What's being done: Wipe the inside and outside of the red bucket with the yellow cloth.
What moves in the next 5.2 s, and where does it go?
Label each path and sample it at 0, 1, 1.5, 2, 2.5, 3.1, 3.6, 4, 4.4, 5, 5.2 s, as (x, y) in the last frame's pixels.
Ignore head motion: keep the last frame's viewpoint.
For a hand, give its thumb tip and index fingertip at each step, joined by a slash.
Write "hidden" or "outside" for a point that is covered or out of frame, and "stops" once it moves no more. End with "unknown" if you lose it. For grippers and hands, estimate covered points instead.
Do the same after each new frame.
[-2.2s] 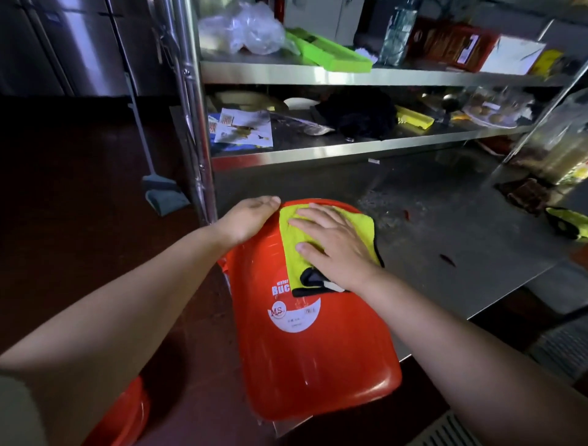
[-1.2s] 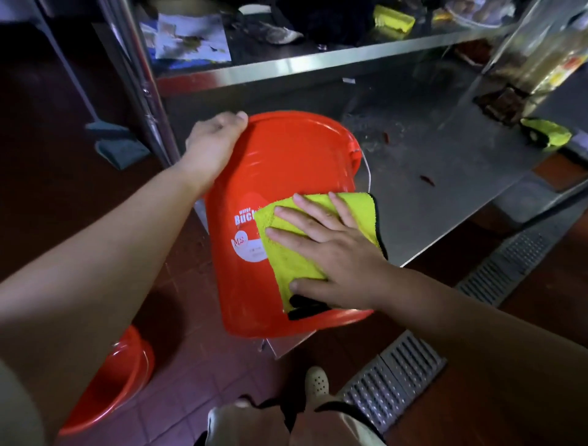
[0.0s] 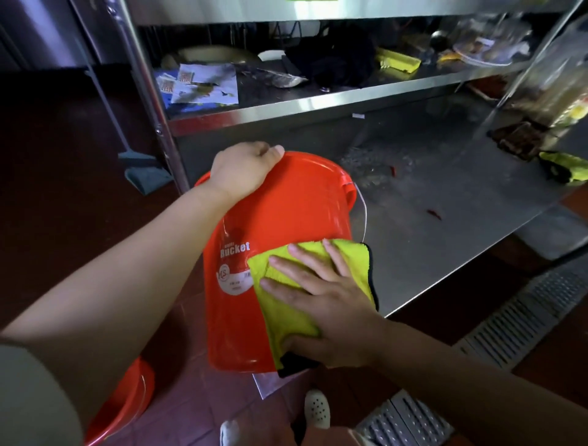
red plastic bucket: (278, 260) (252, 269) (260, 251) (267, 258) (261, 262) (255, 276) (264, 274) (274, 272) (257, 268) stops
yellow cloth with black trim: (311, 302) (289, 311) (268, 191) (280, 268) (281, 218) (268, 218) (285, 237) (286, 211) (287, 314) (272, 201) (272, 226)
left hand: (280, 144)/(271, 153) (207, 160)/(210, 177) (179, 163)/(192, 176) (262, 137)/(254, 146) (227, 146)/(232, 163) (245, 161)/(231, 173) (242, 146)/(234, 169) (242, 155)/(234, 124) (253, 157)/(248, 160) (225, 152)/(230, 157) (218, 157)/(217, 163)
right hand: (279, 339)/(261, 277) (260, 344)/(241, 286) (239, 206)/(225, 162) (243, 305)/(226, 256) (263, 232)/(248, 190) (240, 234)/(223, 193) (256, 252)/(243, 207) (249, 227)/(238, 184) (257, 369)/(235, 295) (240, 212)/(229, 171) (241, 249)/(228, 202)

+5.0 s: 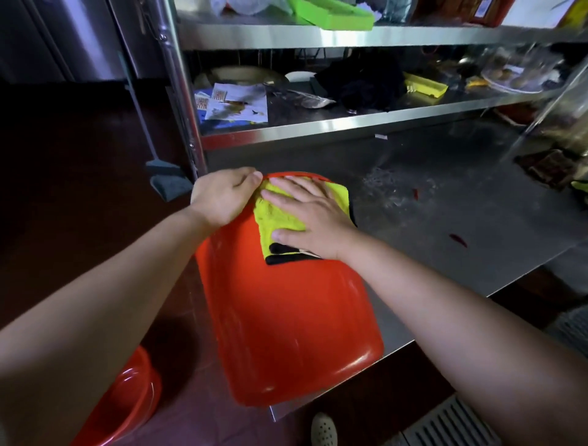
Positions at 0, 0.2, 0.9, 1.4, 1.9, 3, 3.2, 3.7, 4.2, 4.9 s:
red plastic bucket: (287, 290) (283, 289) (284, 288) (282, 298) (286, 288) (276, 281) (291, 280) (292, 289) (275, 289) (291, 281)
yellow cloth with black trim: (301, 221) (301, 245) (304, 225) (303, 256) (319, 333) (307, 304) (312, 223) (306, 254) (308, 289) (317, 288)
left hand: (258, 171)/(261, 175) (251, 175)/(248, 180) (245, 179)/(239, 184) (284, 186)/(262, 192) (283, 175)/(266, 183) (229, 180)/(226, 207) (238, 176)/(237, 198) (304, 169)/(293, 176) (275, 168)/(261, 176) (251, 176)/(242, 199)
right hand: (270, 229)/(261, 188) (270, 267)/(259, 219) (284, 239)/(271, 197) (266, 280)/(255, 233) (294, 385)/(268, 324) (284, 338)/(269, 276) (291, 238)/(285, 192) (267, 282)/(259, 233) (280, 318)/(266, 264) (286, 324)/(270, 269)

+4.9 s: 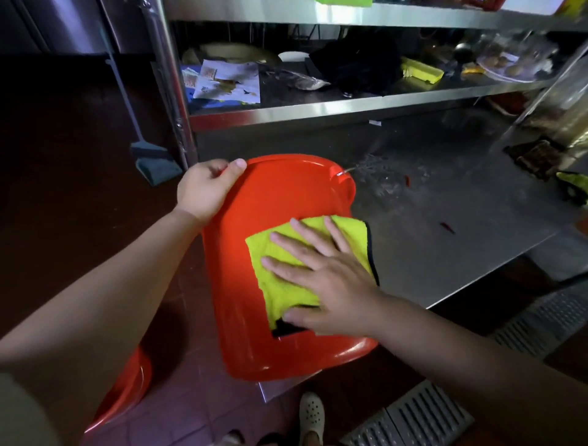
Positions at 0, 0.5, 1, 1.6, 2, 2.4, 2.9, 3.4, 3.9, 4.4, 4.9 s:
red plastic bucket: (283, 267) (289, 261) (303, 269) (297, 268) (287, 271) (280, 268) (279, 260) (273, 259) (275, 261) (286, 254) (291, 258)
yellow cloth with black trim: (310, 273) (307, 236) (326, 222) (324, 246) (310, 226) (309, 298) (300, 204) (298, 292) (308, 194) (321, 276) (313, 210)
left hand: (242, 157)/(233, 182) (236, 151)/(226, 181) (296, 146)/(286, 149) (282, 145)/(277, 160) (267, 164)/(250, 173) (251, 168)/(245, 174) (227, 172)/(222, 178) (257, 155)/(253, 128) (269, 138)/(260, 149) (246, 152)/(250, 169) (241, 148)/(241, 177)
right hand: (278, 309)/(262, 254) (280, 259)/(265, 216) (288, 239)/(284, 192) (297, 268)/(281, 224) (277, 244)/(267, 201) (289, 337)/(265, 288) (268, 219)/(261, 181) (262, 326)/(249, 278) (285, 203)/(282, 168) (293, 310)/(277, 264) (288, 220)/(278, 184)

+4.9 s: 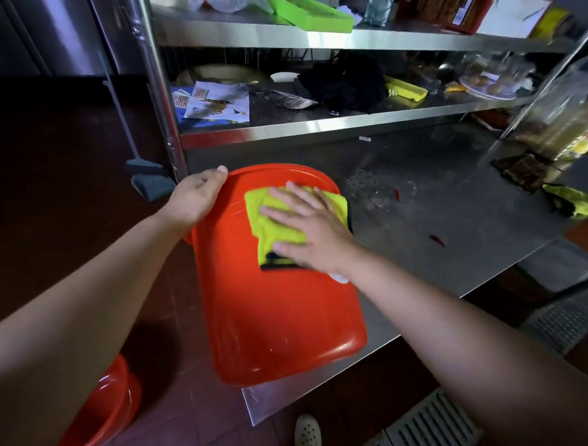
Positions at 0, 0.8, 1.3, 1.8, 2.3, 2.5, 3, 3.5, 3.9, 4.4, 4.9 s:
red plastic bucket: (276, 274) (272, 283) (271, 277) (271, 287) (274, 277) (275, 282) (258, 283) (262, 288) (249, 299) (242, 309) (255, 295)
yellow cloth with black trim: (296, 226) (298, 322) (285, 206) (301, 300) (294, 206) (300, 215) (284, 307) (270, 215) (280, 249) (240, 261) (296, 228)
left hand: (225, 166)/(226, 195) (274, 170)/(266, 181) (239, 171)/(232, 185) (248, 190)/(234, 192) (239, 189)/(232, 186) (263, 183)/(273, 176) (235, 192)/(231, 185) (212, 219)/(207, 204) (185, 231)/(178, 216) (171, 246)/(164, 235) (182, 240)/(173, 234)
right hand: (271, 237)/(262, 202) (276, 368)/(252, 320) (259, 214)/(250, 183) (278, 326)/(259, 282) (271, 214)/(261, 183) (273, 228)/(264, 193) (261, 337)/(241, 295) (244, 224)/(234, 190) (275, 259)/(281, 218) (189, 284)/(191, 223) (279, 211)/(286, 196)

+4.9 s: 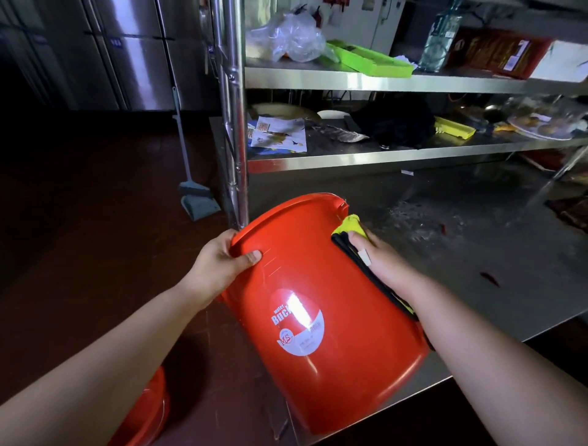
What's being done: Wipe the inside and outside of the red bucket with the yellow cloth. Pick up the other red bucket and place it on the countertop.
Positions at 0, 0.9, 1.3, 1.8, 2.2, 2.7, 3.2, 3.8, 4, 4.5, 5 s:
red plastic bucket: (320, 308) (318, 303) (321, 316) (126, 389) outside outside outside outside stops
red plastic bucket: (142, 412) (142, 412) (142, 412) (142, 412) (142, 412) (142, 412) (142, 412) (114, 400) (115, 402) (133, 379) (159, 301)
yellow cloth with black trim: (360, 248) (383, 301) (392, 266) (286, 292) (180, 345) (134, 410) (137, 424) (146, 415) (154, 411) (149, 384) (133, 354)
left hand: (260, 250)/(252, 244) (267, 257)/(258, 244) (247, 312)/(233, 287) (14, 437)/outside outside outside outside outside (117, 437)/outside (103, 428)/(101, 432) (33, 367)/(23, 374)
right hand: (347, 230)/(349, 219) (339, 316)/(357, 256) (376, 259)/(378, 271) (274, 294)/(284, 297) (170, 353)/(169, 349) (128, 420)/(126, 420) (131, 434)/(135, 430) (141, 425)/(137, 409) (149, 419)/(145, 405) (144, 394)/(140, 375) (123, 385)/(123, 350)

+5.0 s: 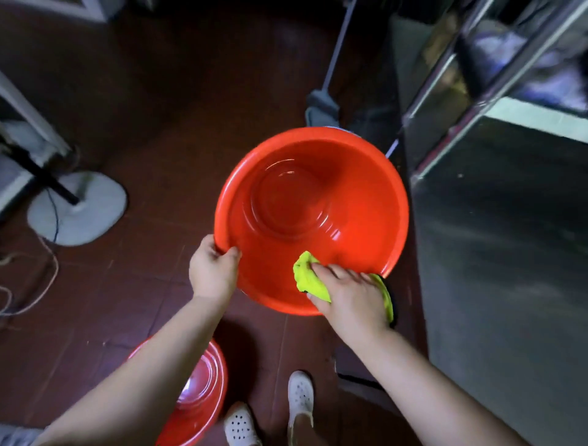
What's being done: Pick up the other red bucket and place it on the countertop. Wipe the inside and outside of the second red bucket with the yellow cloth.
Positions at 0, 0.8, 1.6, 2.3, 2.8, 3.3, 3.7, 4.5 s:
red plastic bucket: (311, 221) (526, 278) (526, 278) (541, 265) (556, 292) (552, 272) (550, 279) (538, 274)
yellow cloth with black trim: (323, 280) (568, 360) (500, 335) (494, 272) (470, 323) (496, 268) (470, 309) (494, 271)
left hand: (237, 247)/(229, 250) (505, 264)/(511, 263) (462, 304)/(445, 283) (427, 292)/(422, 272) (430, 290)/(429, 280) (430, 267)/(431, 265) (425, 294)/(432, 287) (420, 286)/(419, 277)
right hand: (309, 306)/(315, 272) (541, 358)/(545, 321) (473, 334)/(481, 300) (467, 263)/(477, 245) (444, 315)/(457, 288) (472, 255)/(481, 238) (443, 309)/(456, 279) (469, 261)/(478, 245)

